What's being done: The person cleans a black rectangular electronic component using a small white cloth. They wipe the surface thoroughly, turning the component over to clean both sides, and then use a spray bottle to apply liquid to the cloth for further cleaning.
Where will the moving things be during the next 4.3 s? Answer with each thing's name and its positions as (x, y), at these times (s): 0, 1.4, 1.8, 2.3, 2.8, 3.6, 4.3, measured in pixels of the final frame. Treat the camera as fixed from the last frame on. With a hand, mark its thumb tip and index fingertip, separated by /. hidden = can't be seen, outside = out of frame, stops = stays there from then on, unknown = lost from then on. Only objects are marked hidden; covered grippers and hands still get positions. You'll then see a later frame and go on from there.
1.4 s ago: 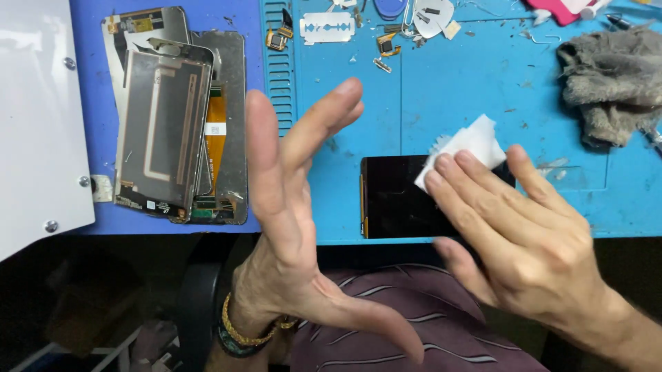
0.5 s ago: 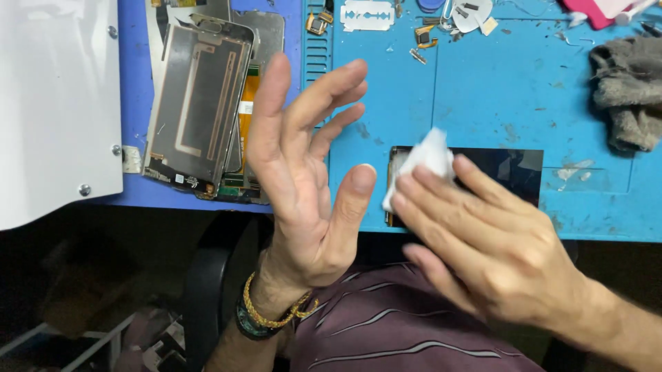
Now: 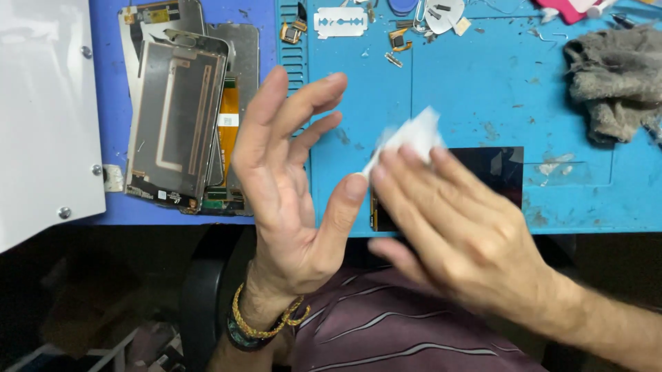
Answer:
small white cloth: (408, 145) (490, 134) (432, 142) (448, 175) (475, 173) (505, 172) (505, 165)
left hand: (358, 178)/(278, 84) (401, 202)/(354, 96) (416, 193)/(404, 107) (423, 240)/(416, 113) (438, 239)/(436, 150) (423, 189)/(447, 159) (352, 165)/(365, 106)
right hand: (373, 247)/(378, 176) (422, 228)/(456, 161) (397, 243)/(410, 172) (431, 239)/(418, 202) (463, 237)/(451, 199) (465, 248)/(487, 196) (457, 236)/(463, 195)

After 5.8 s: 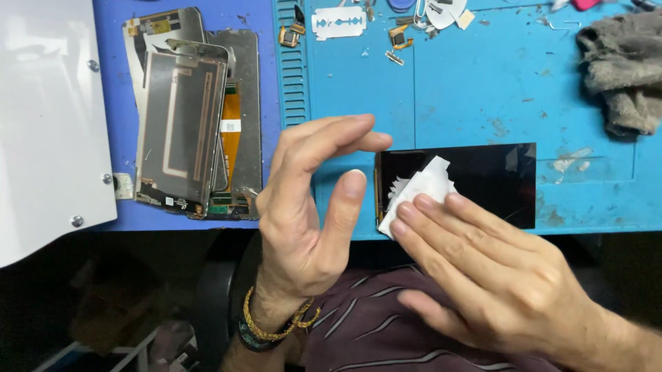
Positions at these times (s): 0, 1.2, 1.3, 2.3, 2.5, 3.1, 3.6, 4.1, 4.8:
small white cloth: (419, 192) (541, 122) (536, 172) (553, 166) (534, 138) (521, 166) (475, 128) (541, 128) (466, 140)
left hand: (350, 174)/(360, 126) (467, 231)/(445, 127) (470, 231)/(448, 125) (473, 239)/(453, 125) (463, 228)/(448, 121) (465, 235)/(445, 122) (463, 233)/(440, 121) (463, 250)/(441, 126) (466, 247)/(434, 121)
right hand: (392, 282)/(394, 211) (467, 215)/(501, 151) (480, 254)/(501, 180) (485, 240)/(511, 171) (469, 234)/(493, 164) (472, 249)/(487, 180) (428, 229)/(437, 161) (467, 230)/(479, 161) (433, 244)/(440, 173)

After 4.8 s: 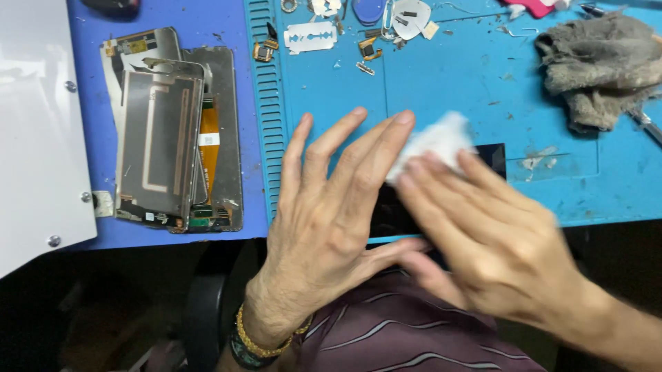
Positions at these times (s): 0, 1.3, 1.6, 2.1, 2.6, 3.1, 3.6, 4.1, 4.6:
small white cloth: (434, 146) (442, 163) (440, 187) (443, 203) (461, 186) (396, 255) (242, 242) (234, 251) (65, 225)
left hand: (439, 245)/(402, 129) (444, 246)/(405, 134) (445, 247)/(408, 132) (442, 262)/(416, 137) (417, 266)/(404, 177) (383, 259)/(395, 243) (254, 249)/(269, 162) (219, 270)/(216, 238) (75, 275)/(44, 194)
right hand: (409, 244)/(412, 177) (416, 254)/(410, 191) (426, 270)/(419, 209) (469, 276)/(435, 241) (507, 142)/(495, 130) (438, 247)/(417, 233) (322, 350)/(275, 321) unknown

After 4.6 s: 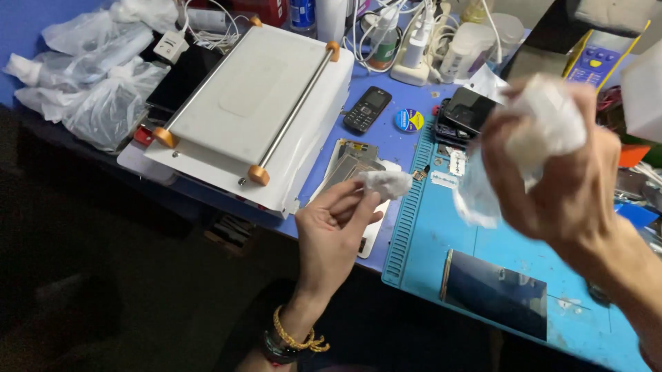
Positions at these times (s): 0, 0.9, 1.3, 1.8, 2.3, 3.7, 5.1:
small white cloth: (385, 184) (412, 207) (427, 225) (524, 220) (652, 286) (643, 280) (494, 246)
black rectangular phone display panel: (494, 293) (494, 293) (494, 293) (494, 293) (513, 294) (517, 233) (478, 238)
clear spray bottle: (507, 160) (495, 102) (435, 70) (438, 64) stops
left hand: (380, 198)/(375, 175) (402, 223)/(399, 200) (417, 233)/(416, 221) (515, 235)/(510, 231) (542, 319)/(535, 260) (552, 228)/(560, 202) (473, 194)/(487, 166)
right hand: (496, 133)/(495, 110) (542, 40)/(522, 34) (447, 39)/(456, 26) (542, 233)/(530, 209) outside/(657, 279) (631, 286)/(644, 273) (513, 283)/(492, 248)

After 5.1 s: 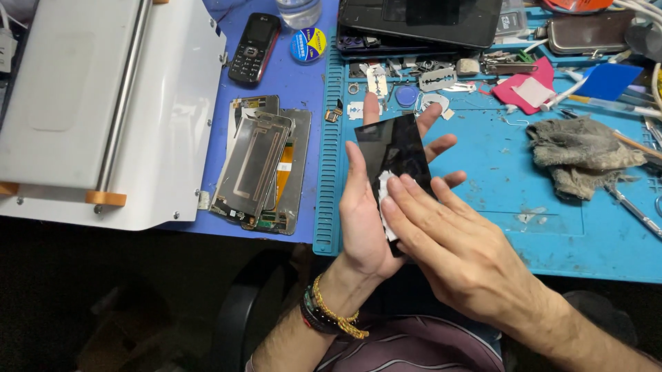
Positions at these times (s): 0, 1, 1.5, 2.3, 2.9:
small white cloth: (390, 203) (385, 221) (379, 186) (415, 150) (406, 185)
black rectangular phone display panel: (399, 180) (387, 172) (396, 178) (419, 226) (407, 210)
left hand: (350, 144)/(375, 91) (330, 137)/(357, 86) (345, 141)/(364, 88) (383, 160)/(423, 109) (396, 161)/(430, 101)
right hand: (417, 243)/(388, 205) (413, 252)/(384, 230) (401, 208)/(378, 203) (429, 210)/(405, 176) (423, 226)/(402, 192)

